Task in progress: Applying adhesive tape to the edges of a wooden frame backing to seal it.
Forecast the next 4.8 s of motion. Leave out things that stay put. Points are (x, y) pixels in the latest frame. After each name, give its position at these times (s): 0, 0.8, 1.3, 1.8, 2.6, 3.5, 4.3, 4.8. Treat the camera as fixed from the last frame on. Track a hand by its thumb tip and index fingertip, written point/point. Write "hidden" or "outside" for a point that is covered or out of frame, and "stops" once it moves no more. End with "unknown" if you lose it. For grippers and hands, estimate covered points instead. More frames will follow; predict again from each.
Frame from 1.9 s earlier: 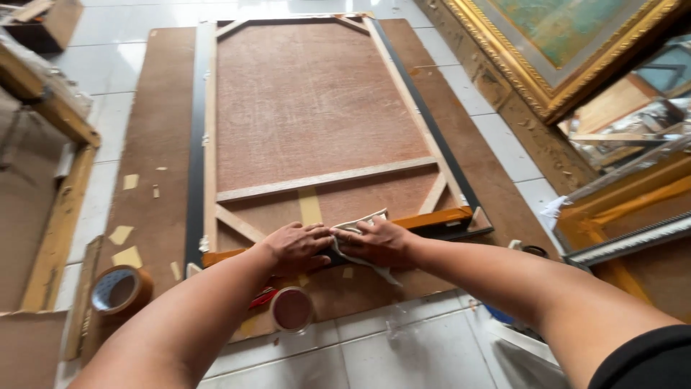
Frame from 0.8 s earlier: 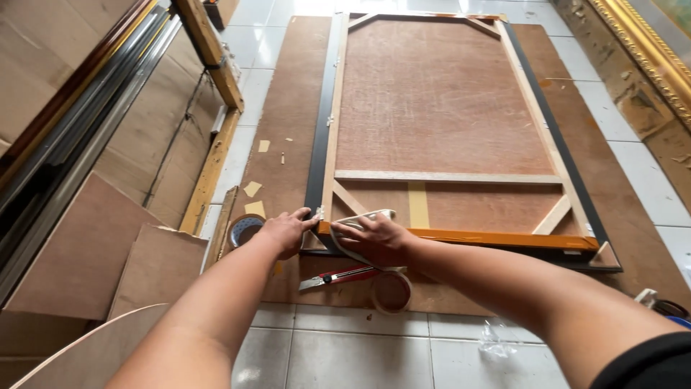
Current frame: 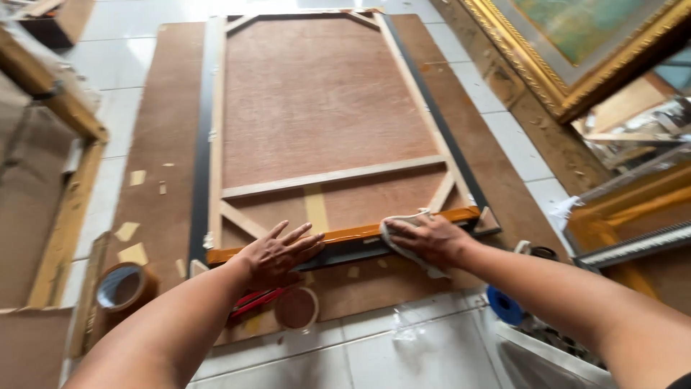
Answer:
white cloth rag: (404, 238) (471, 240) (445, 246) (434, 263) stops
red utility knife: (255, 299) (255, 299) (255, 299) (255, 299) (255, 270) (447, 245) (424, 234) (438, 229)
left hand: (301, 278)/(321, 247) (373, 263)/(391, 234) (343, 263)/(359, 237) (258, 275)/(267, 257) (219, 271)/(216, 250) (385, 267)/(395, 238) (404, 255)/(411, 231) (394, 255)/(409, 230)
right hand: (417, 247)/(392, 239) (478, 246)/(470, 218) (448, 254)/(440, 236) (287, 298)/(286, 288) (269, 292)/(276, 279) (451, 229)/(434, 239) (432, 216)/(413, 227) (435, 234)/(434, 247)

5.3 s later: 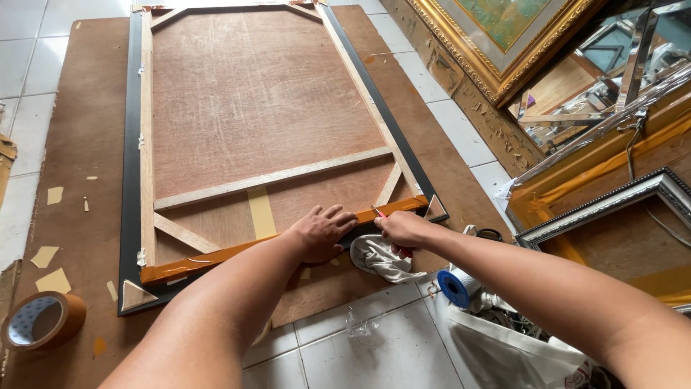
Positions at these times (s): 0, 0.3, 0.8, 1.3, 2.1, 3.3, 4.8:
white cloth rag: (380, 258) (380, 258) (380, 258) (380, 258) (380, 258) (380, 258) (293, 252)
red utility knife: (383, 218) (384, 216) (406, 232) (439, 214) (275, 282) (268, 299) (325, 334)
left hand: (340, 249)/(354, 222) (340, 249)/(356, 222) (348, 248)/(357, 224) (372, 239)/(375, 209) (219, 303)/(220, 262) (216, 293)/(214, 259) (246, 290)/(246, 250)
right hand: (379, 222)/(385, 239) (379, 217)/(387, 238) (398, 215)/(399, 233) (429, 201)/(428, 216) (257, 269)/(268, 283) (247, 292)/(267, 300) (315, 253)/(301, 232)

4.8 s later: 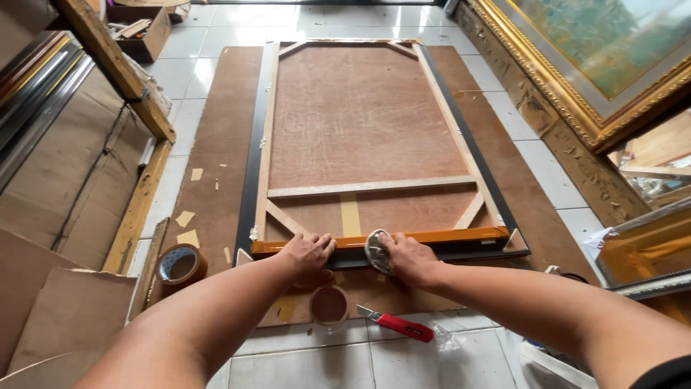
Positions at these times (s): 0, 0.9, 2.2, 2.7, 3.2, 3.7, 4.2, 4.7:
white cloth rag: (377, 251) (418, 251) (322, 258) (442, 250) (326, 261) (418, 257) (473, 254) (478, 254)
left hand: (331, 275)/(334, 242) (347, 278)/(353, 242) (285, 272)/(290, 239) (347, 275)/(353, 242) (303, 262)/(307, 232) (353, 273)/(361, 239) (400, 271)/(407, 237) (395, 270)/(406, 236)
right hand: (393, 257)/(382, 237) (432, 258)/(420, 234) (330, 257)/(328, 243) (447, 252)/(443, 238) (335, 262)/(332, 247) (431, 261)/(421, 240) (484, 255)/(470, 230) (485, 248)/(479, 229)

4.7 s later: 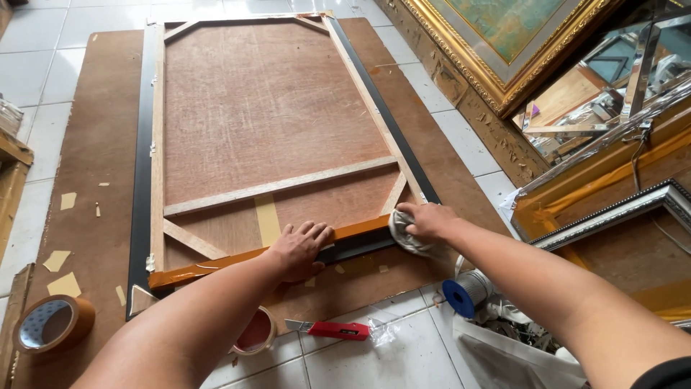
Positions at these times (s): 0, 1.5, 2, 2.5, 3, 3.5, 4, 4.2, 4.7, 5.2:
white cloth rag: (405, 232) (199, 295) (219, 330) (246, 337) stops
brown packing tape roll: (55, 324) (31, 325) (60, 327) (187, 264) (260, 244) (276, 264) (290, 264) (287, 261) (284, 261) (277, 249)
left hand: (323, 266)/(330, 229) (105, 348)/(92, 313) (79, 343)/(83, 331) (196, 274)/(197, 265) (274, 251)/(270, 242) (284, 265)/(279, 258) (306, 272)/(301, 268) (298, 263)/(292, 260) (300, 264)/(294, 261) (298, 249)/(294, 244)
right hand: (409, 226)/(403, 207) (203, 303)/(175, 279) (221, 334)/(196, 318) (234, 264)/(233, 240) (275, 244)/(273, 223) (284, 267)/(284, 241) (298, 283)/(301, 255) (293, 280)/(303, 254) (290, 278)/(298, 247) (282, 262)/(278, 212)

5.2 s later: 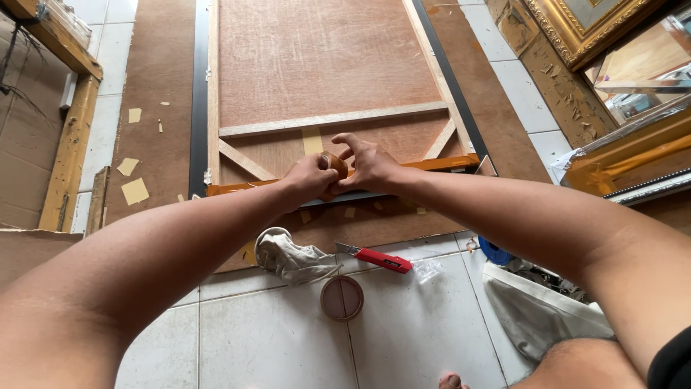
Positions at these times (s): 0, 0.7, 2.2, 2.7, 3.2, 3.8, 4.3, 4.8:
brown packing tape roll: (333, 173) (334, 195) (286, 171) (299, 163) stops
left hand: (349, 180)/(343, 176) (343, 195)/(338, 197) (291, 178)/(285, 151) (315, 171)/(309, 145) stops
right hand: (334, 188)/(333, 141) (349, 180)/(342, 157) (474, 105)/(473, 114) (493, 129)/(494, 138) (478, 143)/(480, 148) (477, 148)/(479, 152) (478, 146)/(479, 150) (486, 144)/(486, 151)

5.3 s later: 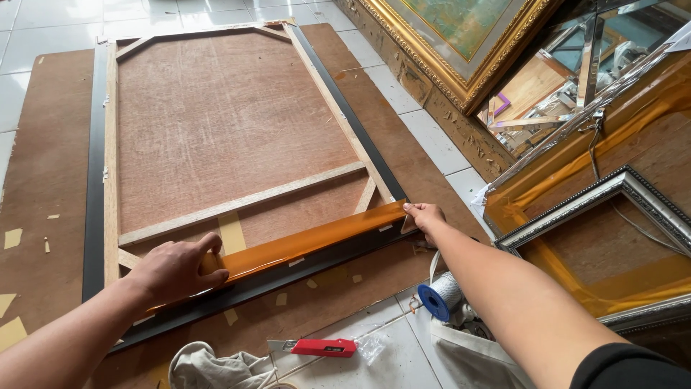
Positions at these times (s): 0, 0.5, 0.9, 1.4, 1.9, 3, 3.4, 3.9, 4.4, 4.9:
white cloth rag: (216, 368) (216, 368) (216, 368) (216, 368) (216, 368) (266, 310) (403, 251) (318, 253) (406, 218) (409, 218)
brown packing tape roll: (206, 271) (208, 270) (210, 268) (214, 270) (217, 267) (233, 263) (235, 261) (230, 258) (219, 257) (202, 259)
left hand: (225, 275)/(215, 253) (228, 274)/(216, 252) (230, 273)/(219, 251) (232, 270)/(219, 250) (239, 270)/(231, 251) (250, 265)/(241, 251) (249, 263)/(241, 253) (245, 258)/(240, 254) (246, 258)/(234, 237) (236, 253)/(219, 234)
right hand: (402, 204)/(406, 208) (405, 213)/(406, 204) (409, 205)/(405, 210) (397, 209)/(397, 198) (349, 237)/(350, 233) (270, 286)/(274, 289) (382, 222)/(389, 216) (325, 276)/(300, 250) (414, 235)/(393, 209) (418, 238)/(398, 210)

